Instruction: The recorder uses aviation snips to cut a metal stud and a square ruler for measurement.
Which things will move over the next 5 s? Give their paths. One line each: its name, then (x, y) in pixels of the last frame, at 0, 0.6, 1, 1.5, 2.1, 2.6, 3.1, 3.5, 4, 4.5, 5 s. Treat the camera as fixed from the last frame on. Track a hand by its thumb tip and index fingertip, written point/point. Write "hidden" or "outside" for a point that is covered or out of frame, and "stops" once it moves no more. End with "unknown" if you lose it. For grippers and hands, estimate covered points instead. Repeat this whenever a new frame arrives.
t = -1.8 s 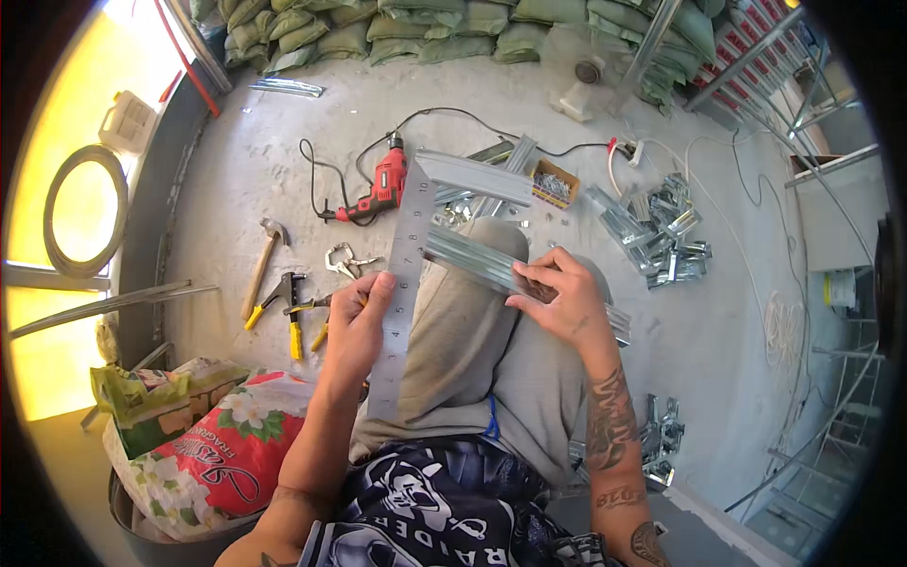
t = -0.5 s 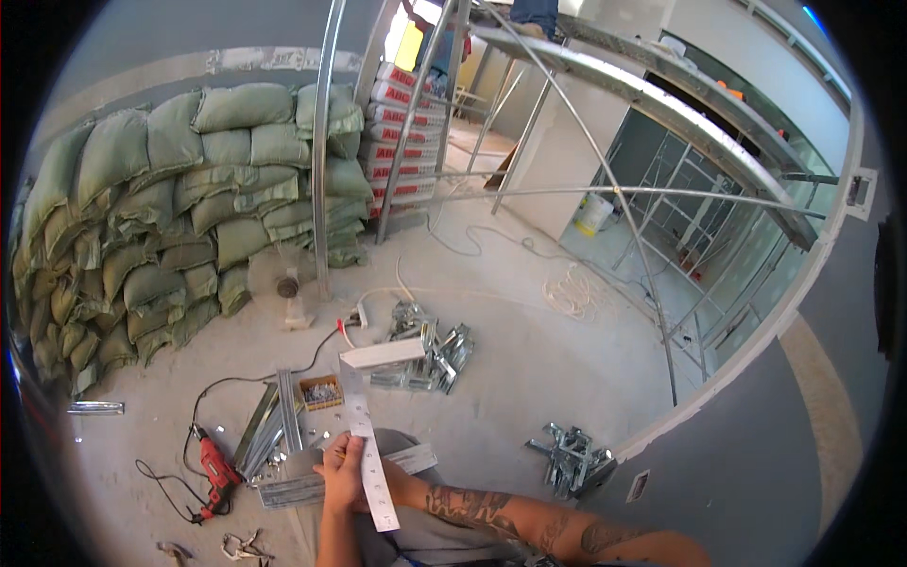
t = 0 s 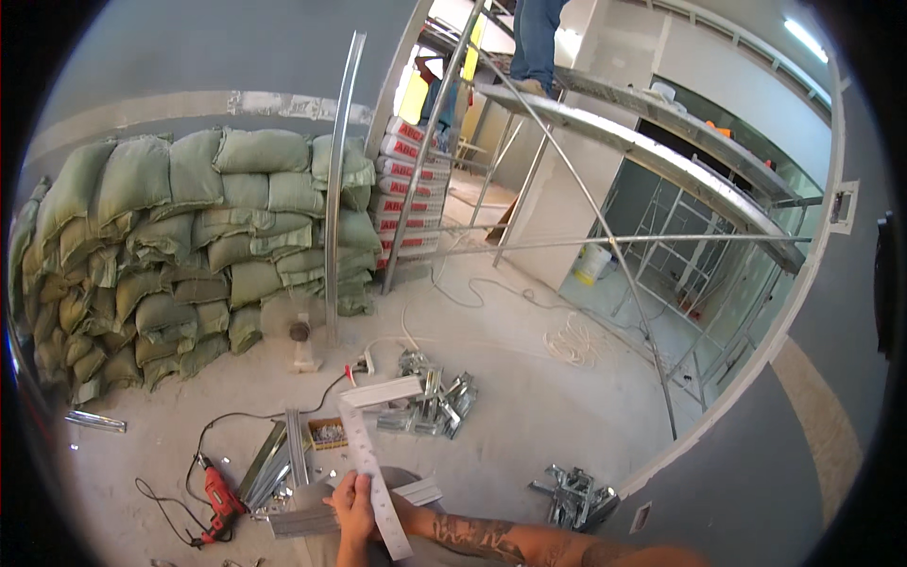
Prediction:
steel L-shaped square ruler: (363, 451) (336, 412) (321, 387) (310, 427) (314, 447) (321, 453) (323, 451) (325, 451) (323, 445) (336, 440) (337, 435)
short galvanized metal stud: (354, 510) (280, 542) hidden hidden hidden (362, 505) (360, 506) (361, 505) (371, 504) (361, 504) (363, 504)
left hand: (366, 475)/(372, 487) (335, 484)/(335, 481) (357, 479)/(334, 467) (343, 484)/(328, 473) (330, 469)/(340, 473) (331, 469)/(335, 471) (332, 467)/(340, 474) (336, 467)/(339, 469) (338, 467)/(337, 465) (347, 464)/(345, 461) (348, 464)/(344, 460)
right hand: (361, 525)/(350, 497) (336, 505)/(236, 393) unknown

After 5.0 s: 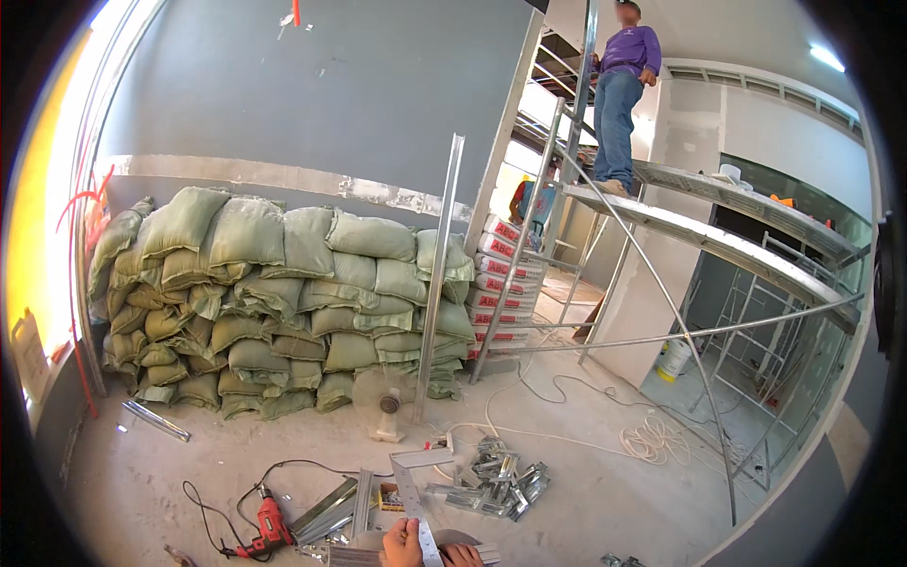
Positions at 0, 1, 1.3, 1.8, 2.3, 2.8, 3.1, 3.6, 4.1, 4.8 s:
steel L-shaped square ruler: (410, 495) (406, 499) (406, 500) (406, 500) (405, 499) (405, 500) (404, 500) (404, 501) (407, 508) (373, 501)
short galvanized metal stud: (417, 558) (420, 557) (417, 558) (416, 558) (429, 558) (433, 557) (434, 555) (435, 558) (413, 562) (472, 555)
left hand: (415, 520)/(410, 517) (416, 523)/(416, 523) (415, 524)/(418, 527) (414, 523)/(419, 526) (413, 523)/(418, 528) (412, 521)/(417, 526) (412, 522)/(419, 528) (411, 524)/(416, 527) (411, 522)/(413, 537) (405, 521)/(408, 523)

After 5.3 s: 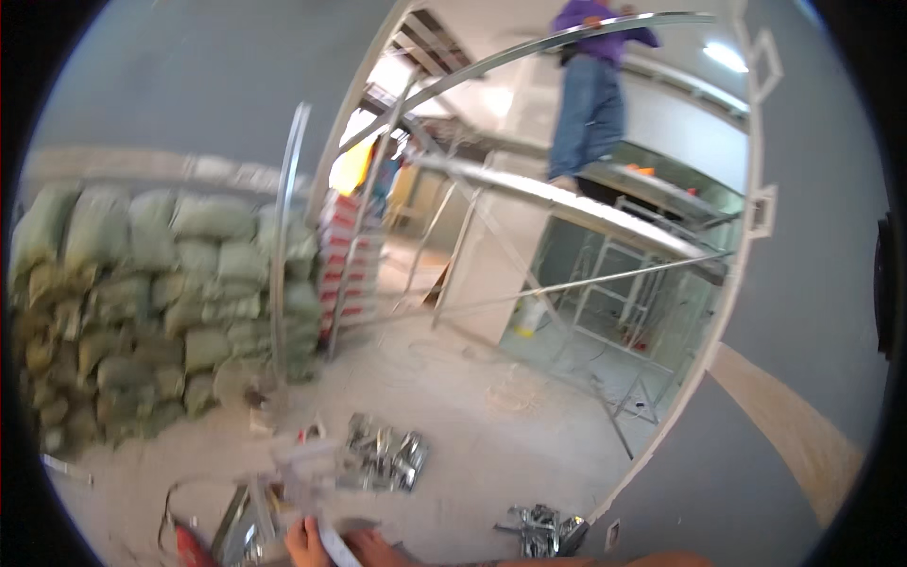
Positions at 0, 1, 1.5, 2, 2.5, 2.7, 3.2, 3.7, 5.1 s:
steel L-shaped square ruler: (308, 499) outside outside outside outside outside outside outside outside
short galvanized metal stud: (365, 533) (318, 547) (311, 554) (295, 553) (294, 554) (295, 554) (293, 551) (293, 549) (302, 554)
left hand: (310, 517)/(313, 520) outside outside outside outside outside outside outside outside
right hand: outside/(346, 543) (348, 555)/(332, 527) (336, 566)/(313, 535) (338, 561)/(316, 541) (339, 559)/(322, 540) (341, 556)/(312, 534) (343, 556)/(307, 535) stops

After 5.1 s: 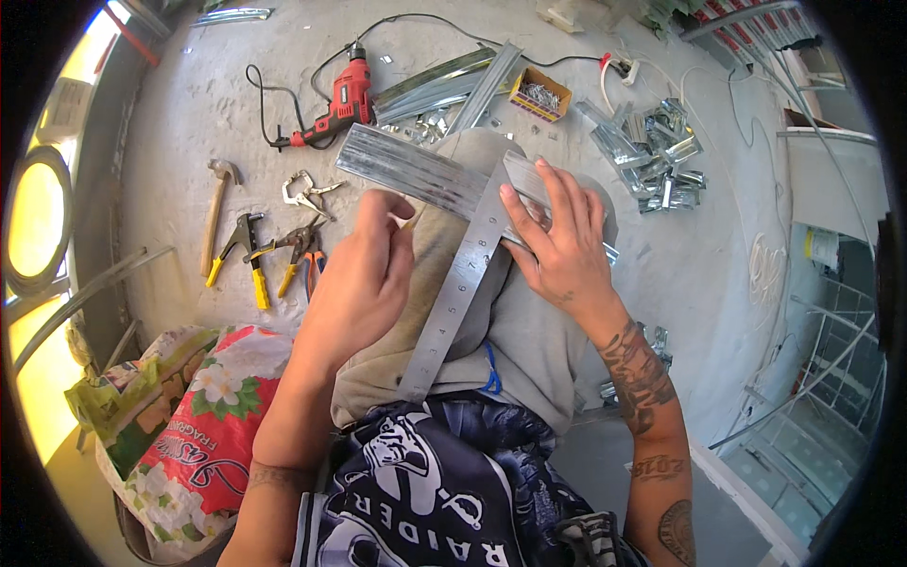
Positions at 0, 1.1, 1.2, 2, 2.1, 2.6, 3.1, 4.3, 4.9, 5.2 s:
steel L-shaped square ruler: (473, 255) (469, 252) (469, 252) (309, 171) (254, 176) (342, 222) stops
short galvanized metal stud: (475, 196) (480, 192) (482, 193) (484, 198) (489, 197) (513, 202) (535, 268) hidden (640, 20) (638, 19)
yellow pencil: hidden hidden hidden (269, 260) (249, 238) hidden hidden hidden hidden hidden
left hand: (406, 236)/(401, 209) (436, 236)/(433, 226) (418, 254)/(419, 244) (311, 238)/(306, 227) (281, 223)/(276, 217) (330, 248)/(321, 243) (328, 290)/(325, 239) unknown
right hand: (514, 247)/(504, 188) (510, 243)/(502, 188) (513, 244)/(506, 188) (520, 249)/(553, 186) (521, 247)/(553, 184) (508, 249)/(532, 204) (565, 297)/(583, 247) (716, 57)/(706, 0) (644, 34)/(583, 7) (619, 34)/(583, 13)

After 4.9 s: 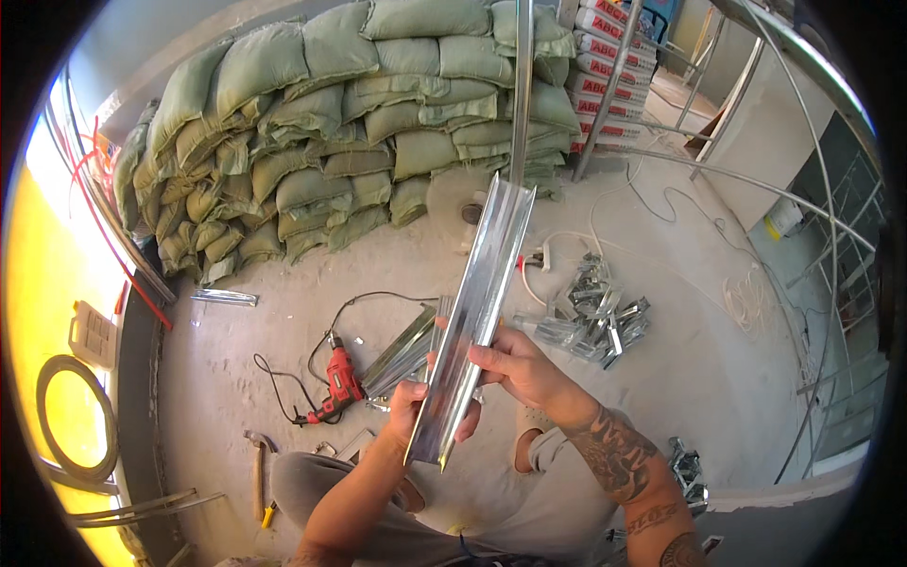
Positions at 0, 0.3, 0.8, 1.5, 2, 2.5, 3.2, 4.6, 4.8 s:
short galvanized metal stud: (475, 319) (483, 300) (484, 327) (525, 301) (593, 310) (562, 281) (508, 336) (499, 296) (553, 280)
yellow-handled aviation snips: (336, 499) (336, 499) (336, 499) (336, 499) (336, 499) (336, 499) (336, 507) (448, 342) (411, 356)
left hand: (413, 383)/(477, 393) (474, 398)/(456, 357) (475, 408)/(467, 376) (375, 350)/(382, 340) (257, 486)/(250, 472) (337, 531)/(335, 526) (314, 507)/(309, 497) (462, 402)/(436, 345) (415, 401)/(404, 378)
right hand: (470, 348)/(442, 327) (464, 343)/(448, 322) (470, 351)/(452, 324) (523, 314)/(521, 281) (576, 311)/(540, 264) (543, 283)/(530, 252) (514, 356)/(511, 334) (476, 322)/(494, 287) (510, 298)/(545, 269)

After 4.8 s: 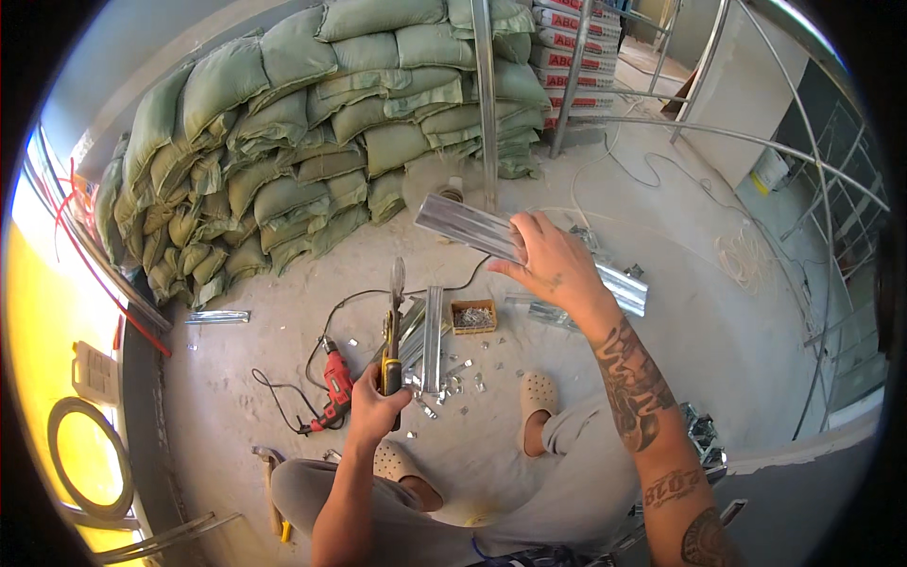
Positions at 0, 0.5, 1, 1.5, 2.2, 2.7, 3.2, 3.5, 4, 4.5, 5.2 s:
short galvanized metal stud: (531, 251) (498, 272) (501, 305) (496, 317) (489, 317) (483, 311) (478, 317) (478, 316) (473, 319) stops
yellow-handled aviation snips: (393, 344) (428, 398) (447, 385) (456, 388) (456, 388) (455, 381) (452, 380) (453, 380) (444, 382) stops
left hand: (409, 393)/(397, 370) (434, 428)/(418, 369) (454, 438)/(439, 380) (461, 446)/(447, 376) (462, 447)/(448, 376) (451, 434)/(436, 386) (447, 434)/(433, 382) (448, 436)/(437, 388) (443, 420)/(429, 400) (443, 416)/(433, 407) (447, 410)/(431, 404)
right hand: (489, 275)/(522, 241) (487, 291)/(492, 261) (483, 324)/(497, 297) (481, 334)/(490, 303) (478, 334)/(493, 309) (473, 331)/(490, 312) (469, 332)/(486, 319) (471, 332)/(488, 318) (465, 339)/(481, 318) (467, 338)/(479, 315) (463, 338)/(482, 324)

